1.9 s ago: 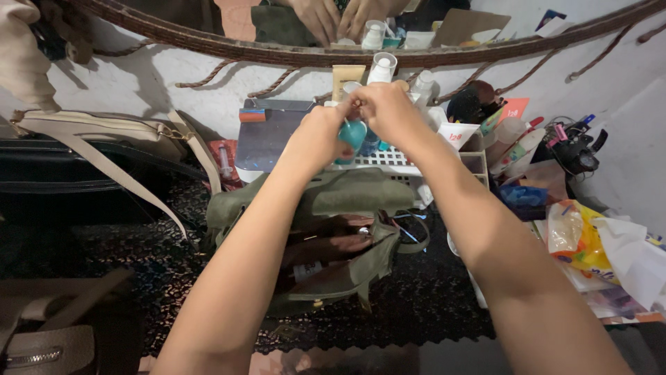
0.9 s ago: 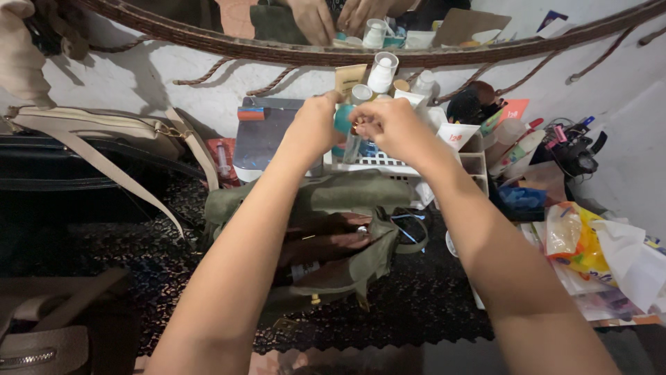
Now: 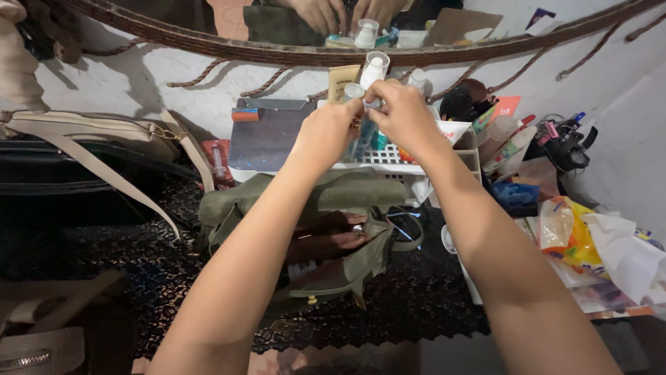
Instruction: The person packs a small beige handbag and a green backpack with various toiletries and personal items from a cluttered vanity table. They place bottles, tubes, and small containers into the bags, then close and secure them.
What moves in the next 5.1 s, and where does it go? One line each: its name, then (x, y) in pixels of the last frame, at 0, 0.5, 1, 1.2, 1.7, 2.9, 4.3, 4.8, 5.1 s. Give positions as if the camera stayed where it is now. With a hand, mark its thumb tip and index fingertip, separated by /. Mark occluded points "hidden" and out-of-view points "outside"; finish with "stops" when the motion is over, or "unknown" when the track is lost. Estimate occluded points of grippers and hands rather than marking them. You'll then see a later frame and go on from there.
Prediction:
green backpack: (314, 237) (314, 237) (305, 254) (308, 258) (305, 253) (305, 250) (304, 247) (307, 257) (307, 250)
white hair tonic spray bottle: (302, 269) (302, 269) (302, 269) (314, 270) (335, 272) (383, 149) stops
left hand: (355, 132)/(356, 113) (336, 254)/(320, 244) (331, 334)/(306, 326) (314, 296)/(307, 291) (307, 287)/(307, 281) (345, 273)/(331, 237) (282, 307)/(301, 292) (269, 284)/(298, 262) (283, 310)/(297, 303)
right hand: (368, 113)/(370, 98) (349, 249)/(347, 241) (359, 339)/(361, 313) (355, 347)/(363, 321) (345, 326)/(346, 284) (370, 159)/(408, 113) (362, 311)/(342, 306) (341, 353)/(344, 347) (359, 263)/(342, 255)

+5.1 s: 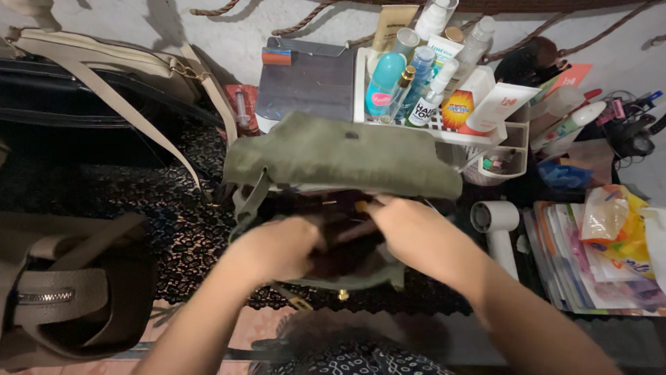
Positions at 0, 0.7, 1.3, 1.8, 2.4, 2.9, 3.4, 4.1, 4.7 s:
green backpack: (335, 203) (335, 193) (330, 204) (329, 200) (342, 208) (345, 220) (345, 229) (345, 210) (336, 217)
yellow bottle with white cap: hidden hidden hidden (509, 133) (454, 106) stops
green bottle with orange cap: hidden hidden hidden hidden hidden (346, 214) (346, 214) (389, 210) (488, 69)
left hand: (303, 261)/(316, 256) (310, 226)/(312, 226) (326, 266)/(332, 261) (333, 255)/(340, 245) (364, 201)/(363, 182) (315, 179)/(310, 165) (315, 166)/(309, 160) (353, 177)/(350, 146) (381, 186)/(378, 155)
right hand: (389, 224)/(370, 214) (374, 209)/(376, 204) (367, 223)/(365, 212) (573, 91)/(571, 95) (474, 82)/(474, 74) (446, 142)/(425, 150) (360, 269)/(343, 245) (410, 203)/(406, 183) (496, 54)/(498, 35)

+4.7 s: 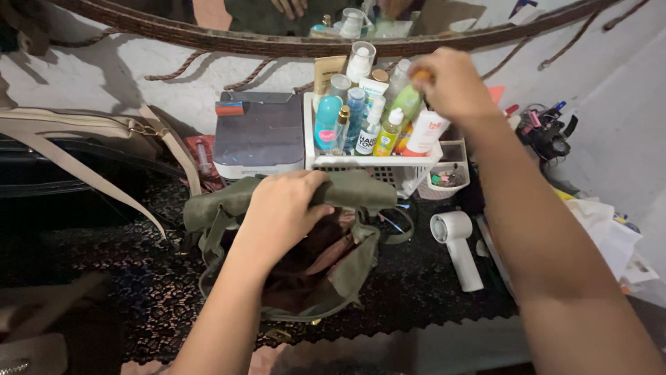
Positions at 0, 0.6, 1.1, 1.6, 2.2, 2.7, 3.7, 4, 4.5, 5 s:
green bottle with orange cap: (408, 99) (395, 99) (386, 98) stops
slim glass vial with gold cap: hidden hidden hidden (323, 233) (427, 83) (358, 124) (351, 125) stops
clear bottle with black cap: hidden hidden hidden hidden hidden hidden hidden (291, 249) (447, 80) (404, 129)
left hand: (329, 211)/(322, 184) (268, 207)/(261, 184) (267, 205)/(258, 194) (282, 209)/(271, 186) (340, 210)/(330, 188) (342, 210)/(331, 187) (264, 217)/(254, 202) (268, 214)/(259, 194) (360, 212)/(346, 189) (355, 214)/(341, 189)
right hand: (413, 85)/(411, 71) (371, 112)/(370, 105) (294, 244)/(290, 240) (328, 231)/(328, 217) (430, 59)/(445, 45) (354, 120)/(364, 101) (287, 248)/(283, 246) (293, 251)/(291, 235) (453, 74)/(463, 55) (407, 134)/(403, 113)

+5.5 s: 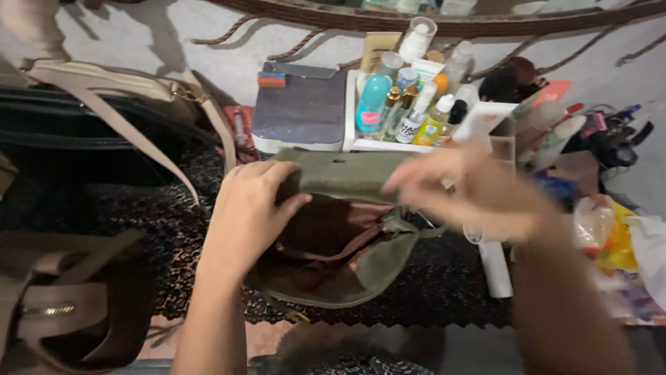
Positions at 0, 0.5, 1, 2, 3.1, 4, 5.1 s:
green backpack: (333, 227) (334, 236) (337, 231) (327, 230) (336, 237) (340, 244) (334, 231)
black roll-on bottle: hidden hidden (391, 211) (462, 97) (468, 100) stops
small glass bottle with metallic cap: hidden hidden hidden hidden hidden (501, 194) (449, 140)
left hand: (306, 199)/(294, 172) (310, 198)/(297, 181) (331, 204)/(331, 168) (387, 211)/(381, 176) (386, 229)/(409, 207) (402, 276)/(393, 242) (315, 228)/(314, 232)
right hand: (413, 197)/(396, 193) (286, 241)/(282, 224) (405, 231)/(406, 190) (459, 99)/(479, 84) (399, 307)/(390, 287) (524, 207)/(529, 184) (393, 329)/(385, 317)

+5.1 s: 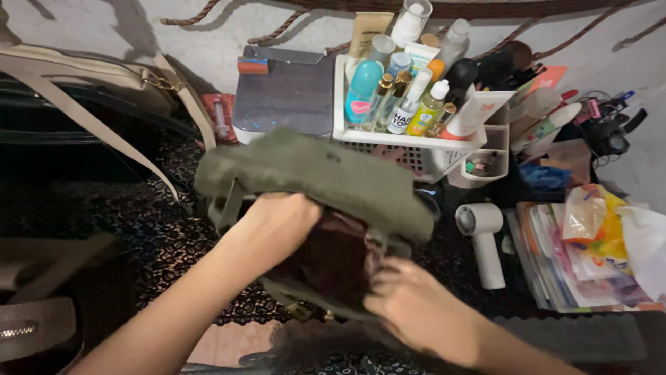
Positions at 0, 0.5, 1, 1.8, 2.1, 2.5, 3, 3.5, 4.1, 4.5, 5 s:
green backpack: (317, 224) (318, 228) (315, 224) (324, 209) (323, 246) (333, 236) (318, 226) (315, 213) (313, 214) (320, 235) (326, 265)
left hand: (297, 221)/(295, 225) (289, 276)/(309, 275) (238, 254)/(224, 216) (228, 171)/(232, 150) (271, 181)/(261, 154) (283, 267)/(294, 251) (285, 271)/(290, 255) (249, 230)/(227, 195) (269, 227)/(217, 205) (268, 231)/(222, 208) (315, 264)/(318, 234)
right hand: (383, 323)/(374, 310) (380, 316)/(368, 294) (384, 259)/(412, 223) (412, 164)/(420, 146) (420, 233)/(453, 224) (328, 267)/(330, 248) (362, 242)/(363, 224) (343, 226)/(356, 216) (359, 231)/(382, 224) (395, 217)/(411, 193) (361, 265)/(349, 249)

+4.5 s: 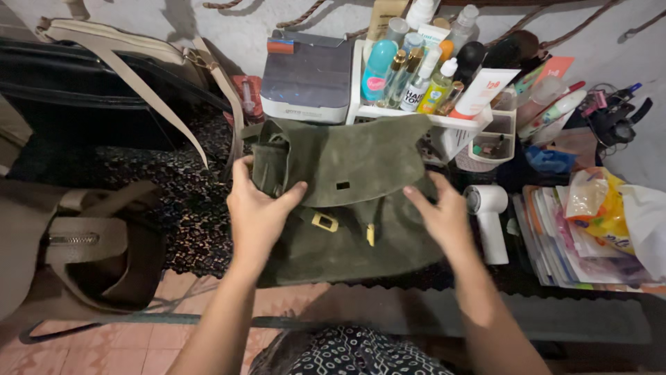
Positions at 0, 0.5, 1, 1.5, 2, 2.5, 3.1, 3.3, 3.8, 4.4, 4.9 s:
green backpack: (343, 198) (347, 227) (343, 227) (350, 231) (343, 236) (345, 244) (343, 242) (348, 244) (344, 240) stops
left hand: (300, 186)/(261, 164) (335, 228)/(341, 200) (330, 229)/(335, 213) (337, 233)/(335, 228) (329, 245)/(327, 242) (332, 259)/(323, 257) (328, 261)/(344, 242) (333, 253)/(348, 240) (310, 238)/(312, 224) (310, 240)/(301, 230) (295, 232)/(297, 228)
right hand: (411, 190)/(427, 171) (378, 230)/(368, 214) (361, 241)/(354, 220) (384, 223)/(395, 212) (359, 238)/(360, 231) (360, 253)/(362, 243) (417, 247)/(400, 249) (426, 218)/(427, 218) (348, 222)/(348, 224) (345, 240)/(341, 223) (340, 243)/(338, 229)

